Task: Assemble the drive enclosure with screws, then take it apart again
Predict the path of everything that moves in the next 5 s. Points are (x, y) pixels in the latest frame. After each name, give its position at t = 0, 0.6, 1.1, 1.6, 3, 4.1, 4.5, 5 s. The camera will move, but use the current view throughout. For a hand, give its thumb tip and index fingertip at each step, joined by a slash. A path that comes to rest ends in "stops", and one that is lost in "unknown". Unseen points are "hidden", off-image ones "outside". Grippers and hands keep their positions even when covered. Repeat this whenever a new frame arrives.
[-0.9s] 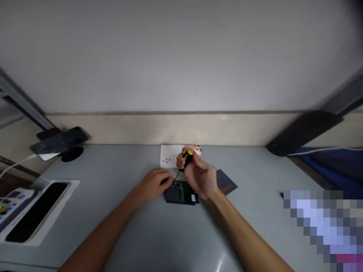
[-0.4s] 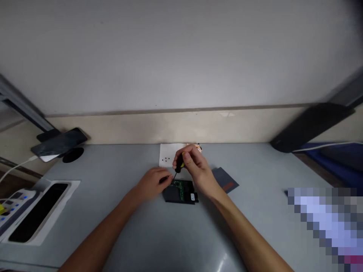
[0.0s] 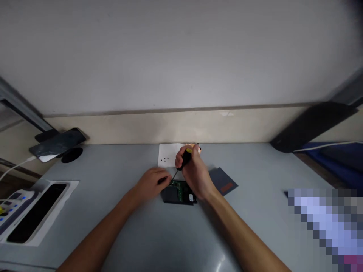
black and yellow screwdriver: (183, 161) (181, 165) (182, 163) (182, 168) (177, 169) (181, 165) (185, 166) (185, 166)
right hand: (196, 145)/(181, 155) (190, 149)/(183, 158) (192, 147)/(186, 154) (182, 157)/(184, 157) (186, 154)/(175, 160) (192, 148)/(185, 155) (193, 149)/(188, 156) (199, 147)/(190, 155)

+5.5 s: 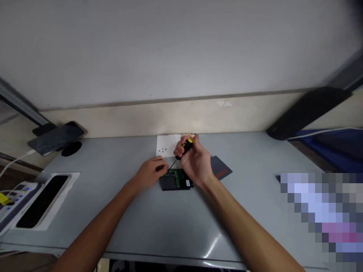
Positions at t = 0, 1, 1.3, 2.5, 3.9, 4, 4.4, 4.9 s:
right hand: (197, 132)/(188, 141) (189, 136)/(186, 149) (188, 136)/(185, 150) (189, 136)/(187, 151) (187, 137)/(184, 151) (188, 137)/(184, 151) (184, 139)/(182, 153) (184, 139)/(183, 154)

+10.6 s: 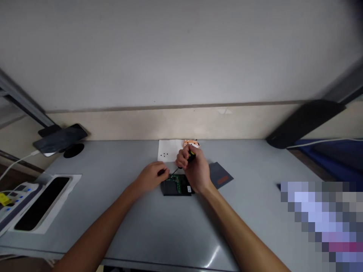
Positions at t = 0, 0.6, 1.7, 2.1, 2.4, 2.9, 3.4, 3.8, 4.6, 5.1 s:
black and yellow screwdriver: (185, 162) (184, 162) (184, 162) (184, 162) (183, 162) (188, 160) (199, 157) (201, 158) (217, 148) (228, 147)
left hand: (169, 171)/(164, 177) (169, 171)/(164, 177) (168, 171)/(164, 177) (169, 170)/(164, 177) (169, 171)/(165, 178) (169, 170)/(171, 173) (172, 171)/(174, 169) (174, 170)/(175, 169) (181, 154)/(182, 154) (183, 154)/(186, 152)
right hand: (189, 145)/(189, 157) (187, 146)/(188, 159) (187, 146)/(187, 158) (186, 146)/(188, 159) (185, 147)/(186, 160) (194, 144)/(194, 157) (207, 140)/(205, 155) (208, 140)/(207, 155) (212, 140)/(209, 154) (220, 138)/(219, 149)

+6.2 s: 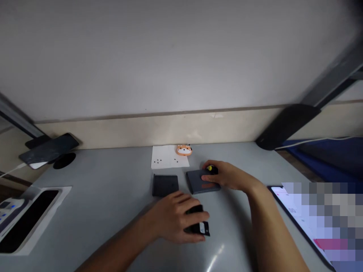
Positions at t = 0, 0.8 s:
black and yellow screwdriver: (212, 169) (204, 170)
gray enclosure cover with red logo: (202, 181) (194, 179)
left hand: (208, 241)/(208, 218) (159, 173)/(162, 178)
right hand: (204, 177)/(204, 174) (195, 175)/(197, 172)

